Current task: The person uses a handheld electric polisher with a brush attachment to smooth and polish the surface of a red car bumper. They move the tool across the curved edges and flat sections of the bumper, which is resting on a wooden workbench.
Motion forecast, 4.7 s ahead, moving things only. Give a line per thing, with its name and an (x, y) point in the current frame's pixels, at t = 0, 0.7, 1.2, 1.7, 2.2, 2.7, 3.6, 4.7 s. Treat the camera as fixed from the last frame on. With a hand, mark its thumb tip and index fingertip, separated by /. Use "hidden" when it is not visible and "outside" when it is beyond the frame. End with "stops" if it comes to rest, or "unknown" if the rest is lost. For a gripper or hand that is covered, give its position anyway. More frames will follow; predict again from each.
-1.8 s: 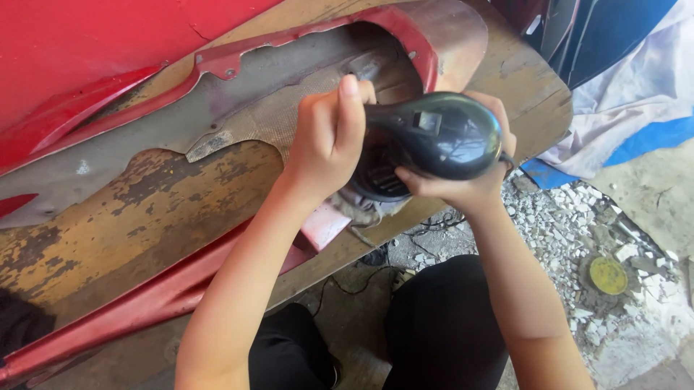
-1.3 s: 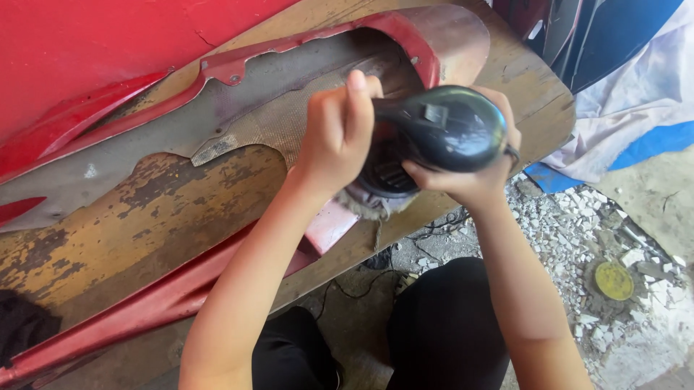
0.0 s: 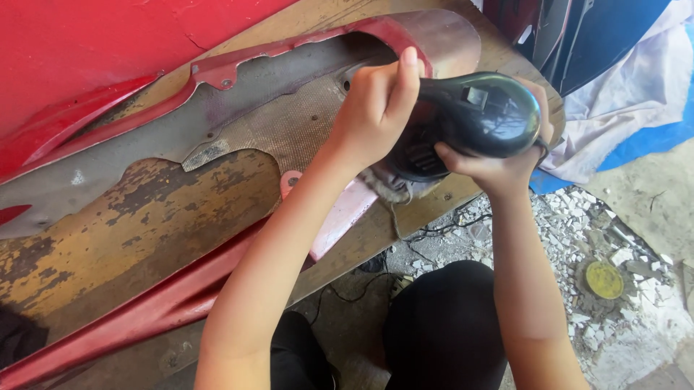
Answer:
black electric polisher: (453, 125) (471, 119) (453, 112) (437, 102) (448, 125) (463, 117) (473, 124) (383, 101)
left hand: (412, 57)/(412, 91) (439, 52)/(431, 83) (411, 44)/(415, 73) (384, 35)/(397, 60) (405, 59)/(402, 94) (418, 51)/(425, 83) (425, 51)/(447, 85) (322, 53)/(345, 70)
right hand: (441, 145)/(495, 90) (457, 134)/(514, 88) (447, 133)/(491, 69) (431, 120)/(470, 64) (435, 141)/(467, 95) (444, 134)/(474, 99) (459, 144)/(509, 88) (369, 118)/(408, 53)

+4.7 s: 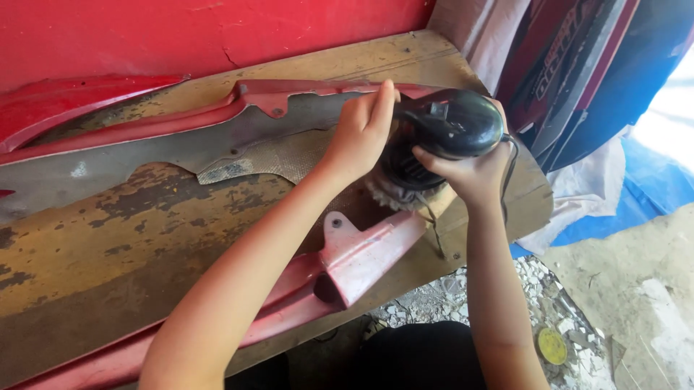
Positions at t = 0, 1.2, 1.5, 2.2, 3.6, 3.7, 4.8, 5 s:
black electric polisher: (432, 139) (390, 169) (373, 159) (360, 158) (371, 129) (377, 129) (407, 114) (433, 130)
left hand: (388, 85)/(395, 104) (357, 140)/(350, 168) (339, 132)/(334, 161) (322, 132)/(321, 166) (337, 94)/(337, 125) (346, 92)/(343, 125) (372, 69)/(372, 102) (403, 90)/(393, 127)
right hand: (418, 152)/(464, 105) (378, 188)/(398, 140) (361, 180)/(376, 136) (353, 184)/(365, 141) (366, 148)/(382, 102) (370, 147)/(386, 101) (399, 130)/(422, 86) (419, 149)/(438, 106)

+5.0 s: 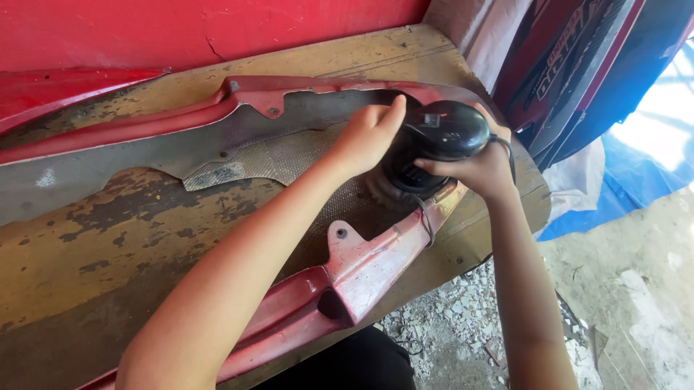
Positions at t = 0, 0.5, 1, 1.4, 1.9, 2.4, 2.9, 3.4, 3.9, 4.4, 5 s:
black electric polisher: (434, 141) (425, 134) (387, 127) (363, 115) (355, 110) (337, 116) (323, 113) (325, 120) (352, 137) (359, 155) (353, 154)
left hand: (403, 100)/(390, 136) (397, 86)/(384, 124) (350, 83)/(344, 115) (322, 75)/(324, 100) (319, 62)/(323, 89) (299, 67)/(305, 88) (283, 73)/(286, 114) (282, 83)/(289, 115) (315, 102)/(311, 141) (323, 123)/(321, 159) (315, 117)/(311, 155)
right hand: (421, 161)/(440, 118) (417, 154)/(433, 115) (379, 146)/(402, 101) (352, 132)/(374, 90) (345, 125)/(365, 83) (327, 133)/(347, 89) (314, 134)/(326, 85) (318, 143)/(329, 93) (349, 162)/(359, 116) (356, 179)/(363, 134) (347, 179)/(356, 135)

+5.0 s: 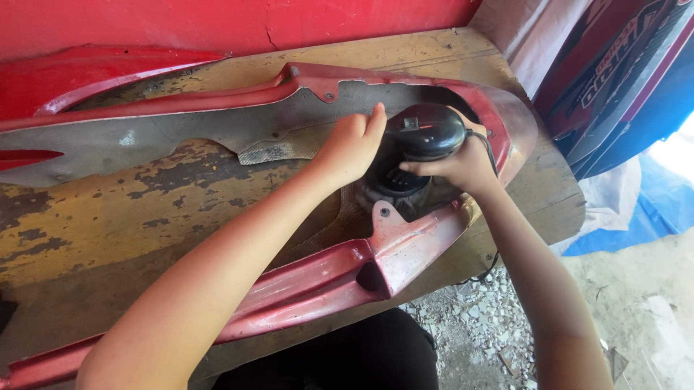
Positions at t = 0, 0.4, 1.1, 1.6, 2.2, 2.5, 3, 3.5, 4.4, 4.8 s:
black electric polisher: (414, 146) (391, 145) (354, 115) (343, 123) (374, 145) (387, 161) (382, 167) (389, 168) (430, 153) (475, 155)
left hand: (382, 106)/(370, 144) (359, 106)/(348, 145) (324, 64)/(315, 104) (315, 73)/(310, 116) (349, 97)/(337, 138) (357, 120)/(343, 160) (347, 139)/(342, 185) (353, 146)/(347, 193) (402, 116)/(393, 158) (451, 113)/(432, 136)
right hand: (407, 170)/(421, 128) (387, 169)/(399, 121) (344, 134)/(364, 89) (334, 143)/(351, 97) (368, 167)/(383, 120) (379, 184)/(396, 136) (382, 195)/(386, 143) (392, 201)/(387, 148) (424, 176)/(440, 130) (453, 172)/(494, 126)

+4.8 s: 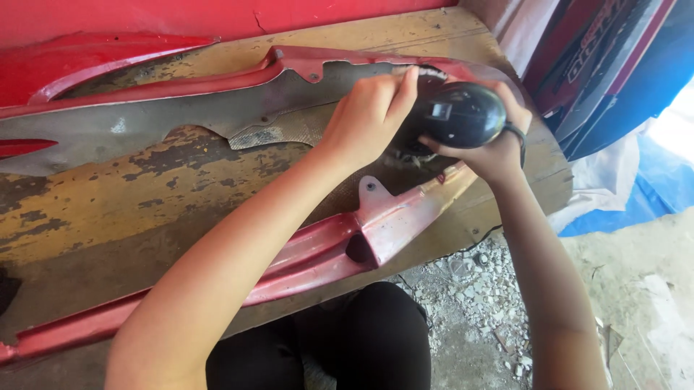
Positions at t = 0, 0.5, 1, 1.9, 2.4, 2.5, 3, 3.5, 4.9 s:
black electric polisher: (445, 119) (504, 155) (482, 159) (504, 186) (500, 187) (503, 181) (511, 185) (484, 200) (450, 253)
red curved bumper panel: (306, 126) (306, 126) (306, 126) (306, 126) (306, 126) (306, 126) (322, 129) (277, 143) (259, 150)
left hand: (415, 74)/(402, 102) (514, 87)/(497, 110) (486, 98)/(474, 114) (520, 126)/(500, 146) (469, 153)/(449, 134) (444, 181)/(403, 158) (396, 181)/(372, 167) (313, 218)/(305, 214) (433, 223)/(416, 232)
right hand: (426, 139)/(465, 90) (473, 170)/(524, 122) (468, 170)/(499, 126) (482, 191)/(524, 157) (474, 195)/(514, 161) (490, 191)/(533, 160) (499, 190)/(544, 166) (469, 207)/(533, 171) (411, 268)/(467, 206)

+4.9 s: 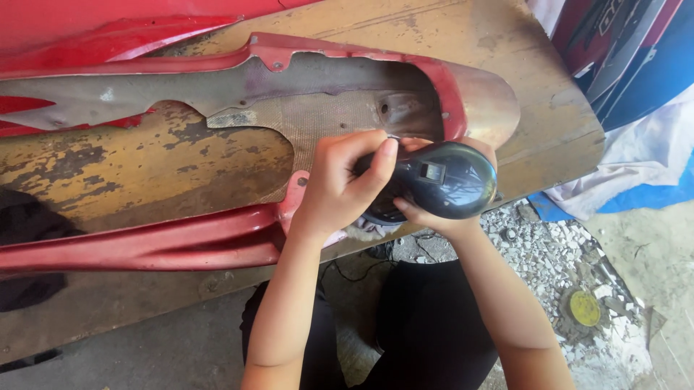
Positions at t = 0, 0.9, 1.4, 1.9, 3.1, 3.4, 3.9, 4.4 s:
black electric polisher: (423, 182) (411, 189) (428, 164) (479, 168) (501, 158) (482, 135) (495, 138) (516, 134)
left hand: (392, 143)/(383, 157) (379, 151)/(375, 164) (398, 126)/(389, 142) (455, 133)/(436, 143) (485, 113)/(468, 128) (461, 90)/(450, 108) (482, 95)/(465, 111) (502, 75)/(491, 96)
right hand: (396, 204)/(449, 142) (385, 212)/(439, 153) (405, 186)/(471, 131) (445, 187)/(472, 141) (464, 180)/(531, 134) (450, 155)/(518, 102) (466, 158)/(528, 111) (480, 153)/(542, 111)

